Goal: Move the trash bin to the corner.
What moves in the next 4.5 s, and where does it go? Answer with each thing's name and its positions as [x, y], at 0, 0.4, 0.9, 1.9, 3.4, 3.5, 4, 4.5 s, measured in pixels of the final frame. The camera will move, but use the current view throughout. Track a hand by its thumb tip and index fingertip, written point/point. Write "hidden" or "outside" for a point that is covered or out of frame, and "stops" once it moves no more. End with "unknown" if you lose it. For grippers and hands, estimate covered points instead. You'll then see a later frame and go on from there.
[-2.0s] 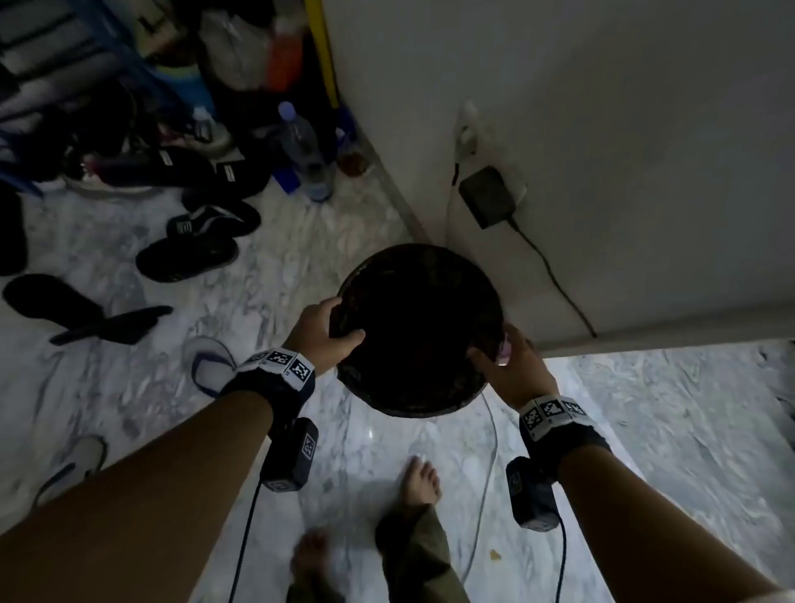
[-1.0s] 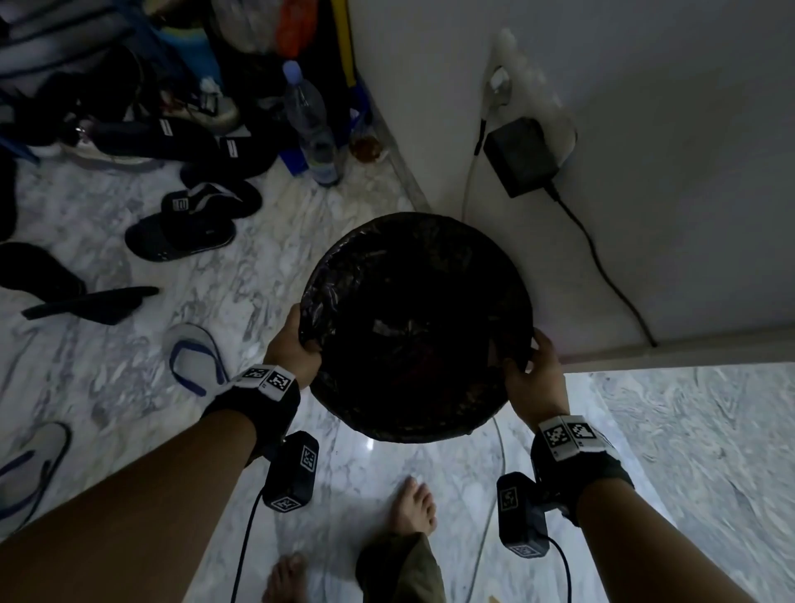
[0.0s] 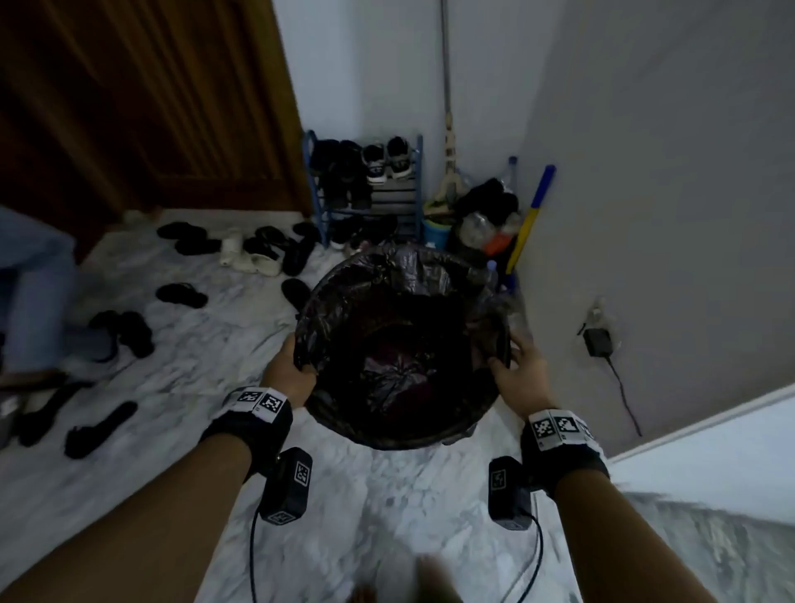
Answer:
pink trash bin with black liner: [402, 346] [304, 357] [169, 473] outside outside outside outside outside
left hand: [309, 364]/[306, 329] [181, 431]/[163, 393] outside unknown
right hand: [493, 359]/[498, 329] [385, 337]/[379, 310] [184, 433]/[165, 410] outside outside outside outside unknown

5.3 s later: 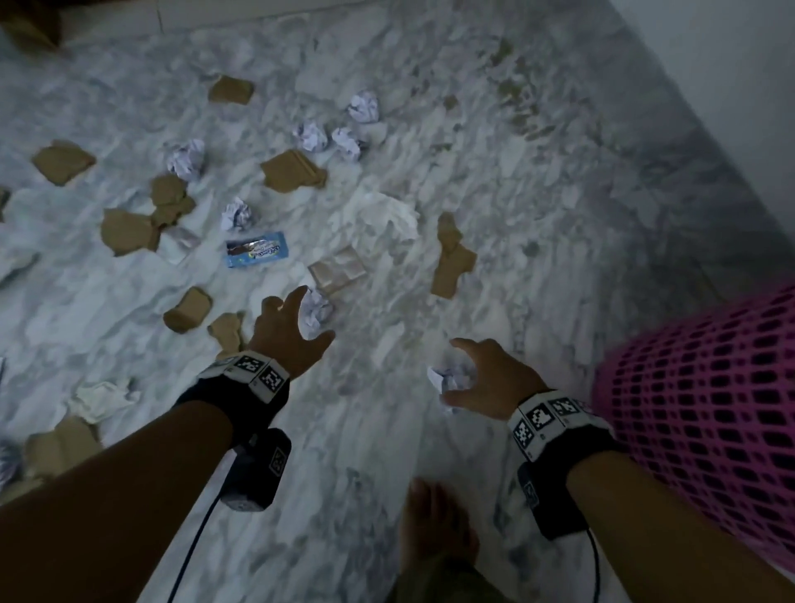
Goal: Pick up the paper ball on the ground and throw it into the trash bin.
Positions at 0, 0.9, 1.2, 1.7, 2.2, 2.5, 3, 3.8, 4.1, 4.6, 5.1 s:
crumpled white paper ball: [450, 379] [457, 317] [446, 267] [439, 255] [438, 251] [437, 250] [439, 249] [461, 223] [462, 221] [464, 221] [496, 167]
crumpled white paper ball: [314, 311] [331, 291] [345, 281] [348, 289] [345, 279] [344, 278] [342, 286] [386, 227] [381, 238] [382, 228] [393, 176]
clear plastic wrapper: [337, 269] [337, 269] [337, 269] [337, 269] [342, 273] [345, 276] [351, 281] [407, 215] hidden hidden hidden
crumpled white tissue: [384, 214] [384, 214] [384, 214] [384, 214] [384, 214] [384, 214] [384, 214] [400, 223] [406, 227] [407, 224] [418, 162]
brown cardboard scrap: [451, 270] [451, 270] [451, 270] [451, 270] [418, 273] [417, 273] [417, 274] [443, 253] [442, 250] [443, 248] [466, 209]
left hand: [333, 335]/[303, 290] [341, 315]/[322, 293] [358, 289]/[344, 260] [366, 289]/[349, 262] [375, 269]/[356, 250] [371, 273]/[360, 262] [365, 282]/[357, 265] [409, 225]/[395, 190] [403, 236]/[396, 210] [402, 230]/[399, 198] [420, 182]/[408, 139]
right hand: [438, 396]/[448, 341] [450, 329]/[461, 296] [443, 272]/[450, 277] [440, 256]/[439, 240] [436, 263]/[447, 242] [428, 247]/[438, 238] [435, 255]/[437, 241] [457, 233]/[459, 209] [456, 230]/[458, 204] [459, 229]/[461, 202] [484, 181]/[496, 146]

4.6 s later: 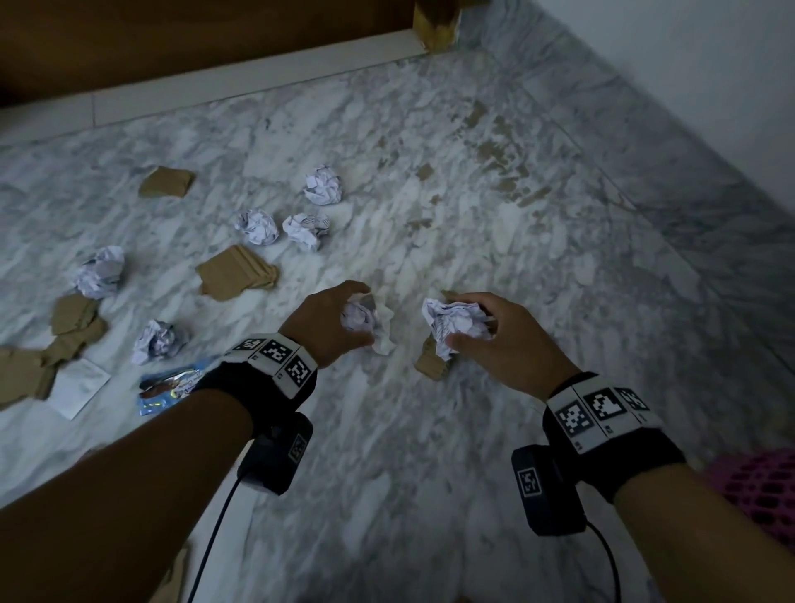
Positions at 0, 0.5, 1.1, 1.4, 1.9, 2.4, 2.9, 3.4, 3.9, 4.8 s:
crumpled white paper ball: [455, 323] [490, 273] hidden hidden hidden hidden hidden hidden hidden hidden
crumpled white paper ball: [359, 313] [347, 268] hidden hidden hidden hidden hidden hidden hidden hidden
crumpled white tissue: [381, 328] [377, 271] hidden hidden hidden hidden hidden hidden hidden hidden
brown cardboard scrap: [431, 359] [460, 354] hidden hidden hidden hidden hidden hidden hidden hidden
small brown cardboard scrap: [445, 320] [445, 320] [445, 320] [445, 320] [445, 320] [445, 320] [445, 320] [449, 341] [406, 295] [315, 262]
left hand: [375, 339]/[368, 295] [379, 304]/[359, 240] unknown
right hand: [448, 335]/[447, 297] [476, 296]/[486, 240] unknown

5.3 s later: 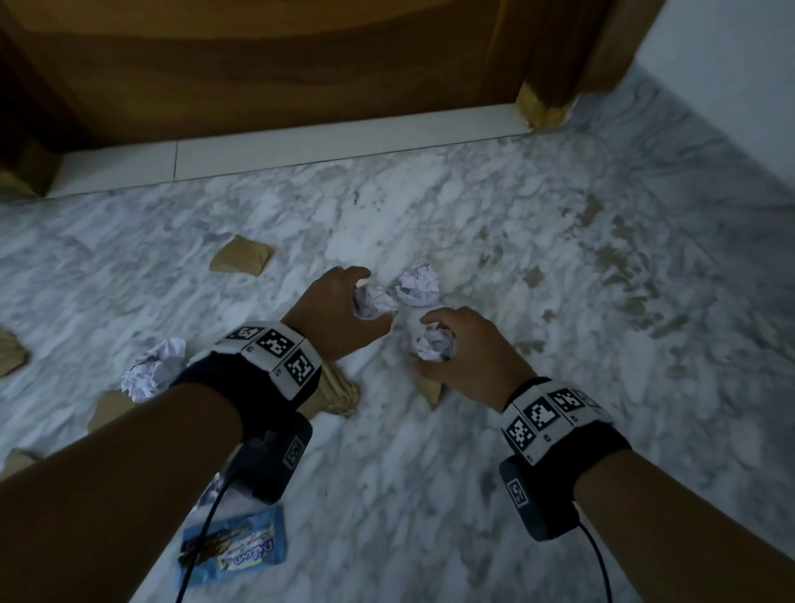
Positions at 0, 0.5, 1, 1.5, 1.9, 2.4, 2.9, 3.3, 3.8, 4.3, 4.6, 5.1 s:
small brown cardboard scrap: [429, 387] [475, 378] [479, 389] [469, 390] [468, 393] [462, 376] [515, 344] [603, 292] hidden hidden hidden hidden
crumpled white paper ball: [373, 300] [437, 287] [433, 297] [434, 306] [429, 315] [403, 334] [396, 353] [437, 351] hidden hidden hidden hidden
crumpled white paper ball: [432, 342] [481, 343] [479, 345] [487, 356] [491, 353] [456, 418] [466, 398] [584, 351] hidden hidden hidden hidden
left hand: [394, 316]/[370, 275] [463, 305]/[434, 273] [452, 317]/[428, 290] [472, 317]/[433, 306] [454, 334]/[427, 318] [441, 347]/[405, 339] [438, 372]/[401, 350] [503, 398]/[455, 320] unknown
right hand: [415, 366]/[418, 322] [458, 367]/[481, 348] [461, 363]/[474, 341] [467, 382]/[471, 321] [473, 370]/[480, 322] [443, 453]/[442, 397] [449, 423]/[451, 363] [556, 403]/[575, 326] unknown

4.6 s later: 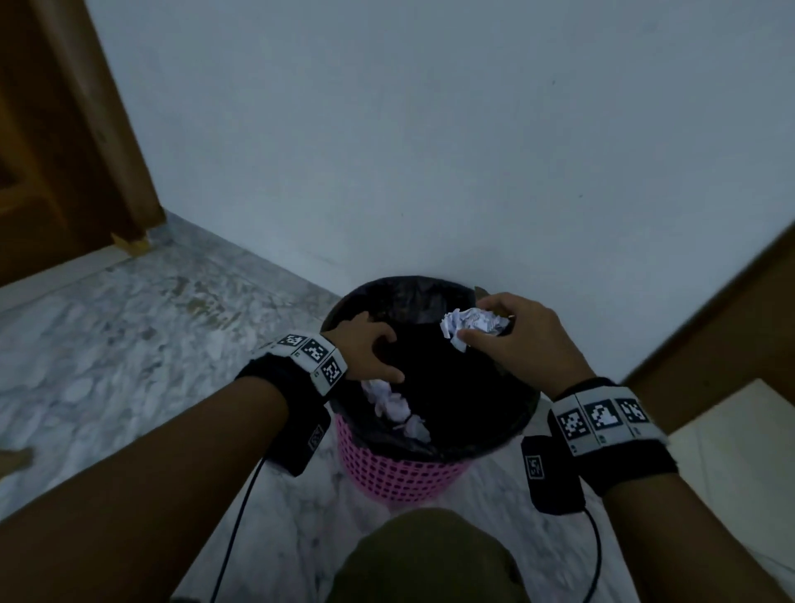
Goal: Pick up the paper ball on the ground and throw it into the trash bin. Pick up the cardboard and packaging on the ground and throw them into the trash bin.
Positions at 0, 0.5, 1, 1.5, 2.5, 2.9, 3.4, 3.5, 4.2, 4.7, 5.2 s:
left hand: [402, 376]/[393, 341] [348, 331]/[342, 324] [60, 402]/[63, 396] outside outside outside outside outside outside outside outside
right hand: [460, 334]/[474, 309] [372, 325]/[381, 309] [84, 400]/[97, 384] outside outside outside outside outside outside outside outside

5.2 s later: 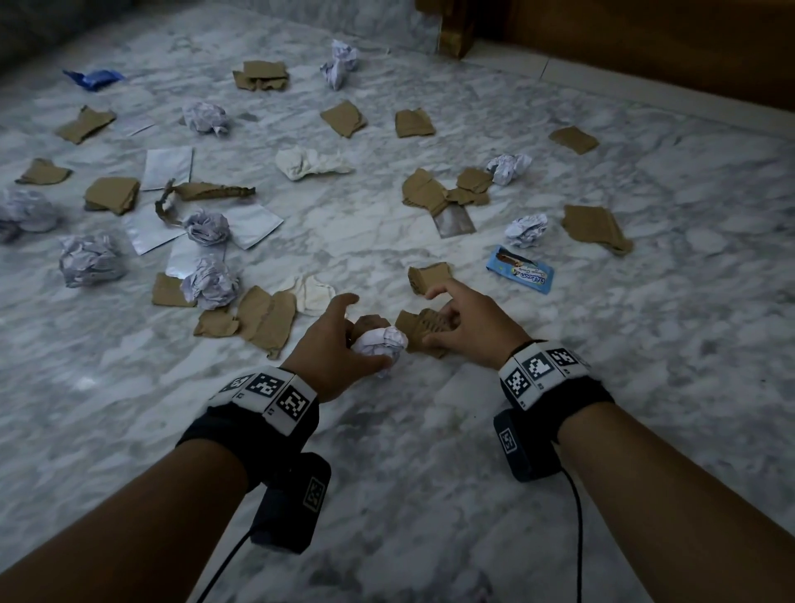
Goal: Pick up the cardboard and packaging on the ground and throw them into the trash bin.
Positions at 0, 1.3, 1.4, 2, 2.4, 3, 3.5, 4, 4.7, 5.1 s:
crumpled white paper ball: [380, 343] [449, 273] [448, 274] [451, 268] [451, 268] [555, 221] [554, 220] [555, 212] [657, 151] hidden
brown cardboard scrap: [430, 331] [544, 262] [535, 261] [531, 256] [535, 255] [640, 238] [626, 201] [611, 200] [781, 132] hidden
brown cardboard scrap: [369, 324] hidden hidden [444, 262] [484, 246] [546, 222] [545, 219] [542, 211] [624, 160] outside
small brown cardboard scrap: [411, 328] [524, 279] [518, 278] [513, 271] [519, 269] hidden hidden hidden hidden hidden
blue snack wrapper: [519, 269] [519, 269] [519, 269] [497, 267] [501, 261] [601, 240] [586, 211] [571, 213] [701, 152] outside
large folded cardboard piece: [596, 228] [596, 228] [596, 228] [596, 228] [596, 228] [596, 228] [596, 228] [576, 231] [694, 185] outside
left hand: [393, 360]/[366, 302] [460, 285]/[449, 274] [456, 283]/[450, 272] [461, 281]/[444, 268] [460, 281]/[442, 264] [557, 237]/[544, 204] [554, 242]/[556, 215] [556, 234]/[562, 207] [648, 194]/[664, 159] outside
right hand: [421, 342]/[425, 305] [535, 283]/[542, 279] [529, 281]/[533, 276] [521, 282]/[533, 273] [525, 282]/[546, 289] [620, 265]/[622, 269] [606, 225]/[606, 234] [591, 229]/[600, 239] [724, 181]/[726, 172] unknown

